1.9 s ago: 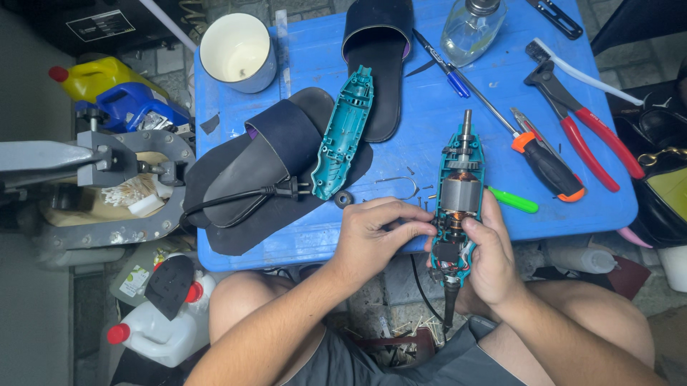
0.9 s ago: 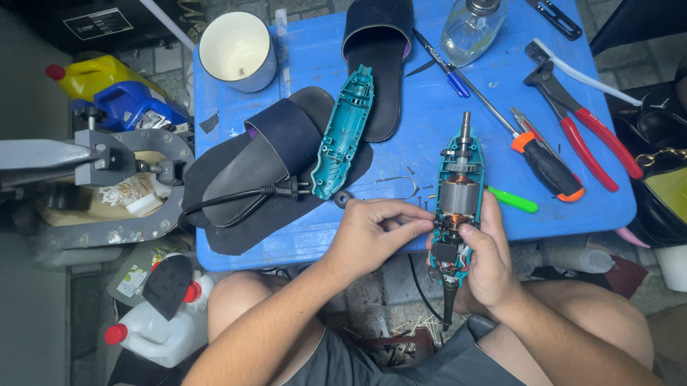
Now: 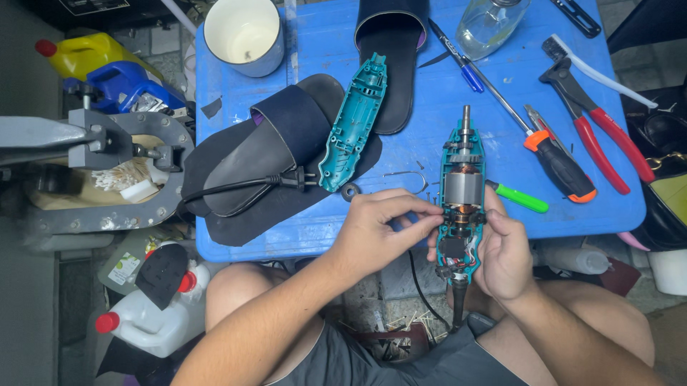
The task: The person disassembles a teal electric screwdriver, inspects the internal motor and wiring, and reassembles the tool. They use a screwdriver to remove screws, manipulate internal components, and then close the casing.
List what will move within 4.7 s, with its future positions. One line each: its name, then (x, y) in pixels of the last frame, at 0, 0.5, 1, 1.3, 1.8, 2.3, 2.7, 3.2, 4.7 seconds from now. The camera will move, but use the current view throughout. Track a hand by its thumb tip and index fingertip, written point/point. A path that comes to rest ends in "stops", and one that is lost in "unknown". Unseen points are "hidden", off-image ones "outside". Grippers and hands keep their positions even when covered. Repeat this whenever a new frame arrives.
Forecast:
teal electric tool body with motor and cord: (462, 204) (453, 201) (450, 199) (448, 214) (365, 220) (310, 213) (314, 220) (352, 216) (388, 195)
teal plastic casing half: (354, 123) (354, 123) (354, 123) (354, 123) (354, 123) (351, 106) (403, 96) (476, 131) (465, 176)
left hand: (435, 224)/(438, 210) (426, 218)/(427, 206) (430, 219)/(426, 181) (430, 220)/(456, 204) (332, 207)/(379, 204) (274, 205)/(330, 200) (281, 214)/(330, 204) (319, 205)/(365, 199) (365, 192)/(387, 166)
right hand: (492, 212)/(454, 186) (482, 214)/(444, 181) (480, 211)/(449, 176) (478, 224)/(454, 186) (437, 204)/(397, 183) (331, 119)/(354, 107) (396, 99)/(423, 71) (479, 125)/(473, 133) (459, 169)/(455, 132)

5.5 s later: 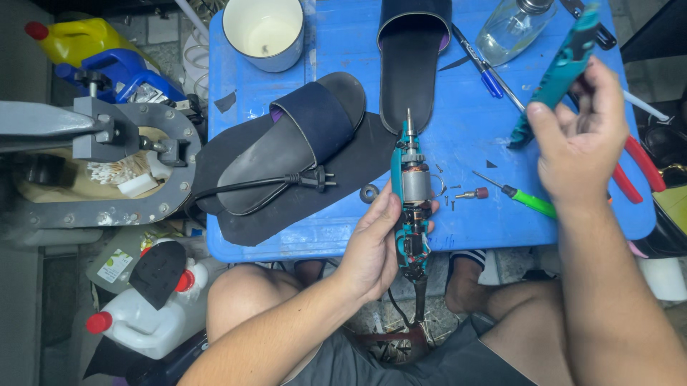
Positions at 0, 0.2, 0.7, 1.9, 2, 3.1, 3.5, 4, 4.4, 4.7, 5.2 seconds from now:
teal electric tool body with motor and cord: (412, 202) (411, 201) (400, 199) (387, 197) (387, 197) (425, 207) (423, 206) (427, 206) (427, 205) (424, 206) (442, 206)
teal plastic casing half: (558, 77) (542, 131) (506, 227) (498, 247) (500, 247) (457, 202) (454, 201) (454, 202) (452, 202) (446, 203) (461, 199)
left hand: (392, 196)/(411, 171) (391, 197)/(408, 171) (384, 190)/(406, 179) (420, 219)/(402, 188) (420, 220)/(402, 189) (414, 212)/(413, 174) (422, 217)/(412, 173) (426, 220)/(412, 174) (422, 218)/(408, 176) (416, 217)/(405, 178) (439, 244)/(428, 176)
right hand: (540, 107)/(571, 62) (571, 125)/(526, 111) (525, 211)/(486, 195) (506, 231)/(468, 216) (508, 231)/(473, 217) (450, 226)/(464, 171) (445, 222)/(467, 171) (443, 218)/(470, 174) (439, 217)/(470, 176) (435, 219)/(463, 179) (453, 211)/(477, 175)

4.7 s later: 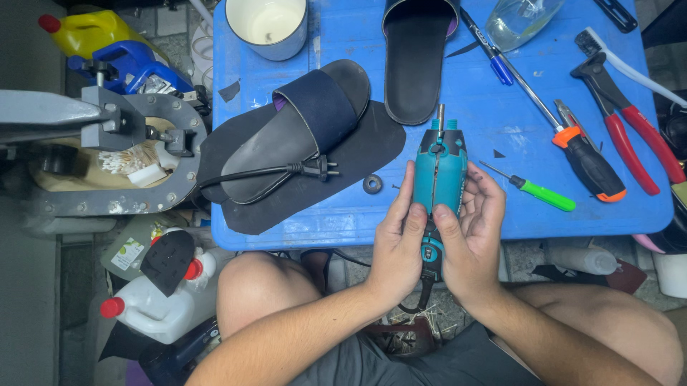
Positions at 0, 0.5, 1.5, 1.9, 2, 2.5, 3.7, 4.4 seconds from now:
teal electric tool body with motor and cord: (429, 195) (448, 195) (492, 180) (500, 184) (499, 183) (514, 188) (532, 200) (508, 197)
teal plastic casing half: (451, 191) (466, 186) (514, 167) (523, 171) (523, 170) (537, 180) (550, 207) (523, 202)
left hand: (420, 206)/(410, 166) (443, 234)/(433, 164) (463, 258)/(466, 196) (472, 260)/(473, 200) (471, 261)/(473, 202) (486, 281)/(480, 203) (476, 266)/(466, 199) (462, 266)/(415, 239)
right hand: (440, 208)/(470, 167) (459, 200)/(485, 163) (503, 180)/(531, 153) (503, 183)/(540, 162) (504, 180)/(537, 156) (516, 179)/(519, 161) (503, 231)/(518, 180) (488, 233)/(495, 178)

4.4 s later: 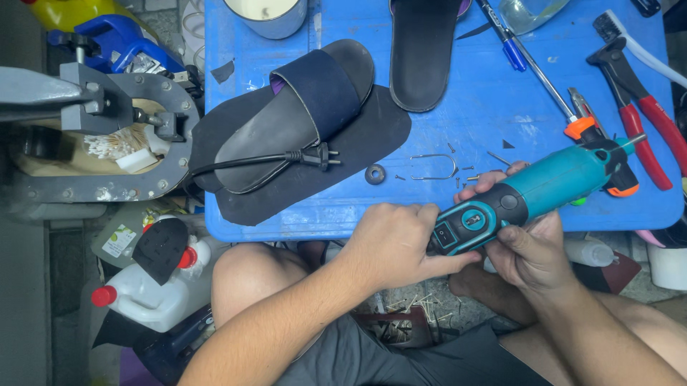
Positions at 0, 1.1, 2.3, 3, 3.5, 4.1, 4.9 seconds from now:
teal electric tool body with motor and cord: (526, 192) (521, 223) (558, 179) (579, 187) (584, 189) (584, 190) (570, 190)
teal plastic casing half: (542, 198) (531, 232) (584, 167) (606, 186) (614, 184) (612, 185) (595, 179)
left hand: (473, 264)/(422, 234) (498, 273)/(473, 210) (482, 253)/(474, 226) (485, 257)/(473, 233) (489, 255)/(482, 232) (489, 254)/(475, 230) (478, 251)/(482, 222)
right hand: (504, 231)/(511, 171) (570, 224)/(523, 189) (556, 180)/(529, 171) (562, 194)/(547, 180) (584, 189)/(558, 179) (575, 193)/(556, 184) (583, 198)/(549, 187)

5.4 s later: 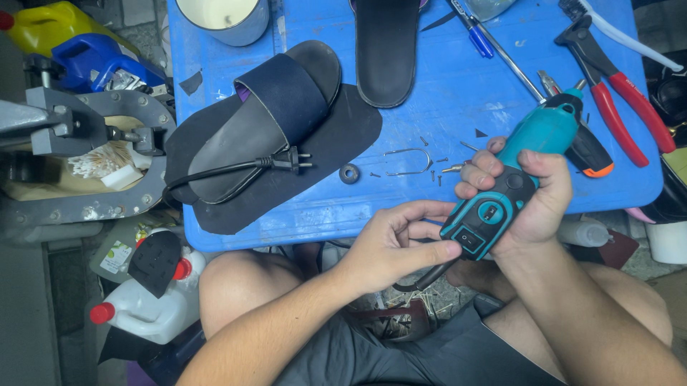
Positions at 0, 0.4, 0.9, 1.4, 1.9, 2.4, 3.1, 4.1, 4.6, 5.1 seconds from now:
teal electric tool body with motor and cord: (515, 175) (519, 170) (499, 189) (556, 351) outside (375, 365) (369, 375) (385, 376) outside outside
teal plastic casing half: (539, 150) (546, 147) (510, 199) (566, 370) outside (384, 366) (382, 383) (395, 377) outside outside
left hand: (450, 249)/(460, 212) (463, 279)/(442, 191) (446, 259)/(419, 201) (470, 381)/(473, 317) outside (312, 342)/(378, 342) (293, 324)/(364, 346) (305, 335)/(384, 357) (316, 360)/outside (334, 370)/outside
right hand: (533, 155)/(501, 153) (539, 154)/(507, 156) (528, 180)/(486, 171) outside/(538, 368) outside/(443, 353) (372, 371)/(389, 338) (382, 351)/(365, 348) outside/(374, 360) outside outside

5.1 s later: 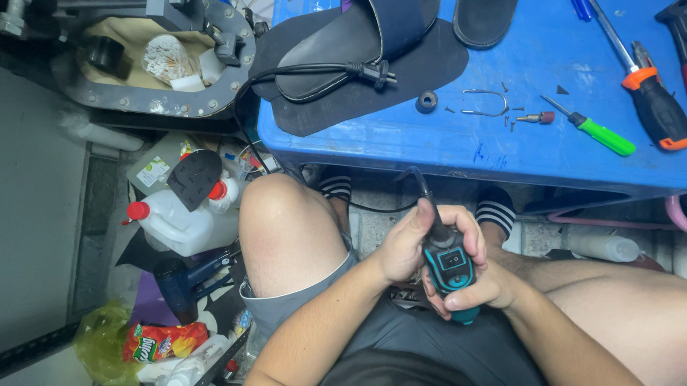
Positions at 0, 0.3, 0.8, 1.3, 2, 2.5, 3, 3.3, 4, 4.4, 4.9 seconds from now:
teal electric tool body with motor and cord: (452, 272) (448, 279) (452, 283) (454, 262) (459, 238) (472, 254) (427, 230) (413, 221) (405, 217) stops
teal plastic casing half: (463, 271) (458, 279) (462, 283) (464, 265) (454, 248) (473, 265) (431, 240) (417, 231) (409, 226) stops
left hand: (418, 203)/(463, 254) (438, 241)/(465, 270) (438, 235)/(465, 272) (452, 243)/(480, 212) (481, 259)/(471, 214) (480, 267)/(475, 228) (427, 251)/(431, 214) (412, 235)/(420, 202) (410, 233)/(407, 208) (410, 229)/(408, 203) (404, 230)/(407, 205)
right hand: (448, 303)/(429, 286) (444, 311)/(432, 295) (449, 313)/(438, 300) (435, 290)/(425, 260) (476, 269)/(468, 225) (518, 252)/(513, 237) (482, 249)/(481, 220) (462, 236)/(455, 224) (456, 231)/(450, 212) (455, 231)/(455, 213) (455, 233)/(448, 217)

